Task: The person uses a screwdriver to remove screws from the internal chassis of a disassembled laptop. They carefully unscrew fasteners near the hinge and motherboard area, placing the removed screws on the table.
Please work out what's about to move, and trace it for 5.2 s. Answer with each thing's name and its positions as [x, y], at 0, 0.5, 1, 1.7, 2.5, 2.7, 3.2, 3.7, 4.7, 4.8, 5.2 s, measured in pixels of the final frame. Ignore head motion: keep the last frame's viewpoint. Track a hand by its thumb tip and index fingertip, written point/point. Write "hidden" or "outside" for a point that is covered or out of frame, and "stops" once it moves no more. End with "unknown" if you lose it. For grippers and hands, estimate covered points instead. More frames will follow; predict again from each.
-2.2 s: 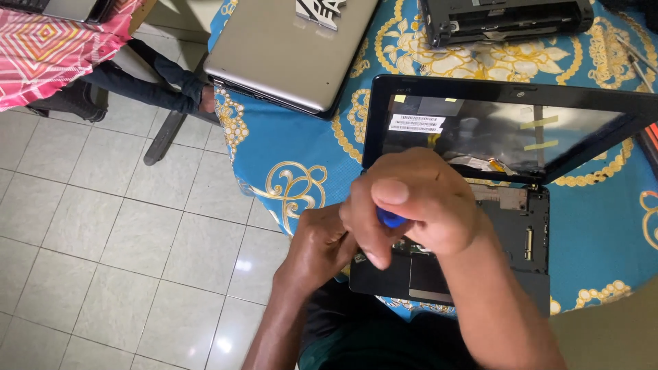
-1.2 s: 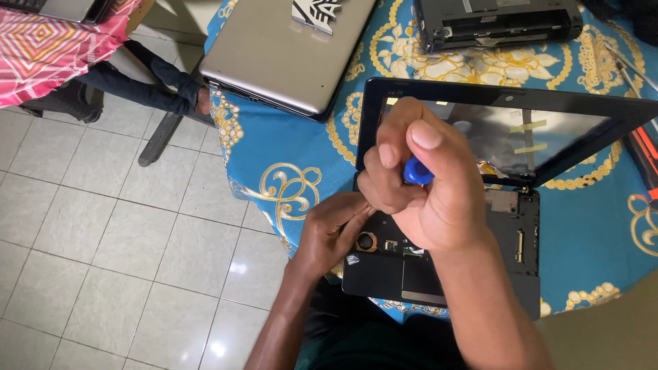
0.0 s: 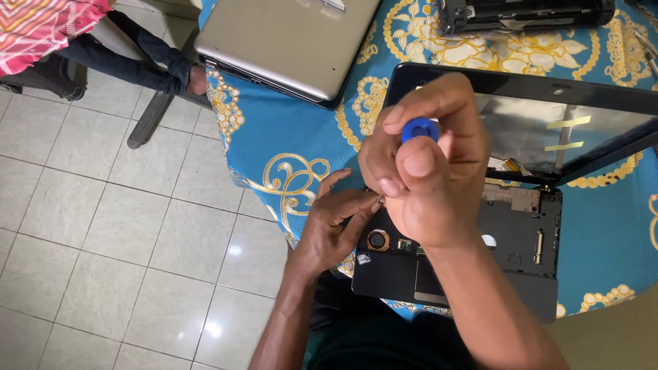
screwdriver with blue-capped black handle: [417, 135] [452, 193] [377, 165] [412, 169] [401, 154] [382, 153] [402, 174] [396, 184] [376, 191] [364, 184] [352, 194]
left hand: [375, 206]/[387, 202] [375, 209]/[387, 211] [379, 208]/[392, 202] [378, 209]/[382, 207] [380, 211]/[384, 204] [379, 210]/[389, 203] [377, 210]/[380, 207] [380, 209]/[375, 196] [382, 209]/[378, 202] [378, 212]/[377, 201] [368, 215]/[372, 209]
right hand: [414, 156]/[402, 130] [450, 162]/[415, 222] [400, 155]/[393, 155] [392, 193]/[392, 154] [419, 184]/[427, 177] [424, 190]/[403, 140] [397, 202]/[435, 175] [389, 205]/[437, 152] [390, 215]/[424, 179] [414, 212]/[407, 199] [426, 217]/[388, 191]

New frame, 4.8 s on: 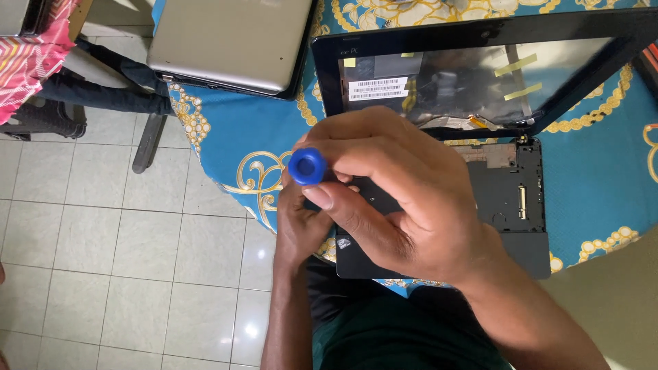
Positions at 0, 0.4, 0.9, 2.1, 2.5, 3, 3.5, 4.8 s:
screwdriver with blue-capped black handle: [308, 168] [299, 180] [277, 192] [229, 172] [236, 167] [246, 167] [421, 133] [428, 127]
left hand: [347, 193]/[345, 182] [337, 197]/[342, 192] [341, 188]/[344, 189] [330, 188]/[333, 182] [331, 190]/[332, 186] [341, 191]/[341, 194] [422, 197]/[432, 195] [340, 179]/[354, 166]
right hand: [317, 187]/[315, 175] [330, 190]/[304, 170] [359, 174]/[342, 161] [614, 138]/[611, 122] [614, 139]/[617, 119] [651, 126]/[650, 114] [563, 247]/[566, 115] [422, 149]/[379, 140]

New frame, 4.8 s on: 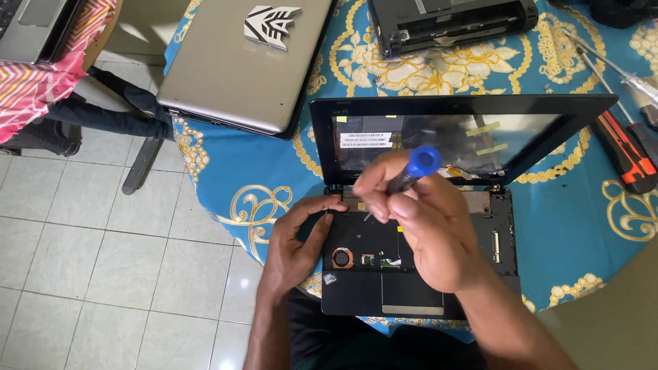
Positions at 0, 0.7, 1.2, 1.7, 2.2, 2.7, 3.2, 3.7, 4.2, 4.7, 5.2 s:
screwdriver with blue-capped black handle: [403, 181] [419, 191] [419, 215] [409, 162] [416, 133] [406, 181] [412, 190] [407, 170] [371, 245] [335, 205] [353, 191]
left hand: [328, 215]/[342, 204] [299, 208]/[307, 200] [307, 205]/[313, 197] [305, 208]/[313, 199] [308, 205]/[315, 196] [308, 205]/[315, 197] stops
right hand: [397, 200]/[362, 188] [422, 155]/[411, 209] [418, 196]/[413, 250] [417, 138]/[388, 187] [425, 120]/[404, 158] [456, 175]/[390, 197] [408, 164]/[400, 236] [420, 157]/[378, 180] [368, 209]/[388, 283] [319, 211]/[315, 215] [351, 166]/[340, 230]

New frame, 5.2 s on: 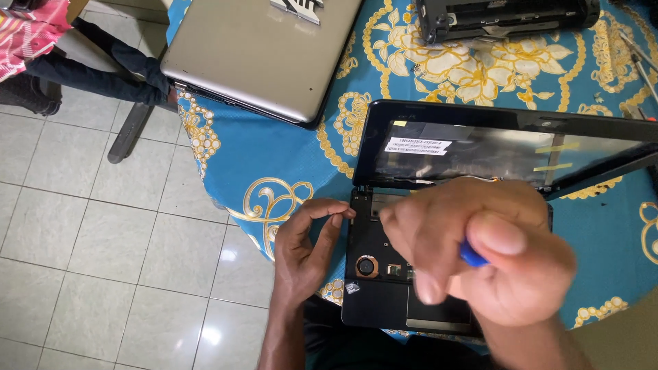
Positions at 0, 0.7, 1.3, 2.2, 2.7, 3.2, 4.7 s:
screwdriver with blue-capped black handle: [470, 252] [556, 218] [470, 232] [438, 213] [476, 217] [484, 216] [447, 216]
left hand: [337, 216]/[346, 208] [352, 220]/[359, 210] [351, 221]/[359, 213] [352, 221]/[359, 212] [354, 220]/[359, 212] [403, 248]/[405, 195] [430, 247]/[449, 226]
right hand: [493, 232]/[430, 288] [571, 182]/[521, 246] [491, 218]/[470, 278] [449, 200]/[416, 227] [467, 256]/[473, 205] [454, 230]/[485, 188] [465, 250]/[466, 207]

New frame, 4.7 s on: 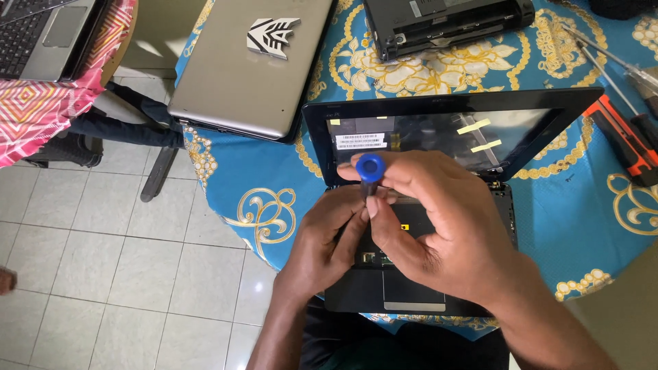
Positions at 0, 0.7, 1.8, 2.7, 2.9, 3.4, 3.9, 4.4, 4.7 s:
screwdriver with blue-capped black handle: [369, 182] [349, 183] [331, 198] [239, 250] [233, 253] [226, 247] [237, 241] [231, 245] [237, 239]
left hand: [370, 214]/[387, 197] [372, 211]/[358, 206] [376, 216]/[358, 214] [246, 253]/[247, 255] [247, 256]/[251, 259] [263, 240]/[266, 238] [281, 232]/[282, 234] [272, 236]/[272, 237] [277, 231]/[276, 234]
right hand: [370, 200]/[362, 165] [382, 227]/[373, 185] [375, 228]/[375, 221] [578, 196]/[574, 183] [576, 183]/[573, 171] [575, 181]/[571, 164] [575, 179]/[573, 162] [568, 180]/[575, 165] [573, 175]/[575, 162]

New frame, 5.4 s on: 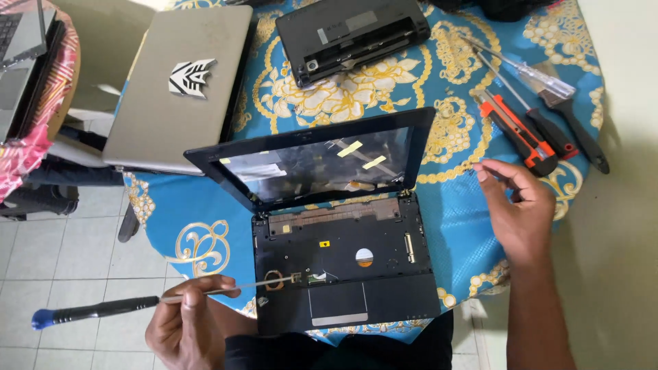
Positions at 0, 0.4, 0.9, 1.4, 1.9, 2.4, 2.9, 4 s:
screwdriver with blue-capped black handle: [149, 302] [232, 316] [247, 318] [303, 290] [302, 292] [301, 295] [337, 312] hidden
left hand: [196, 290]/[214, 284] [276, 307]/[292, 286] [291, 301]/[317, 288] [318, 293]/[313, 295] [309, 304]/[329, 288] [304, 293]/[300, 302] [314, 287]/[300, 304] [334, 303]/[338, 290]
right hand: [480, 172]/[481, 161] [484, 177]/[484, 166] [493, 176]/[494, 167] [301, 314]/[284, 241] [248, 314]/[283, 359] [258, 284]/[245, 289] [275, 296]/[287, 295] [298, 325]/[313, 319]

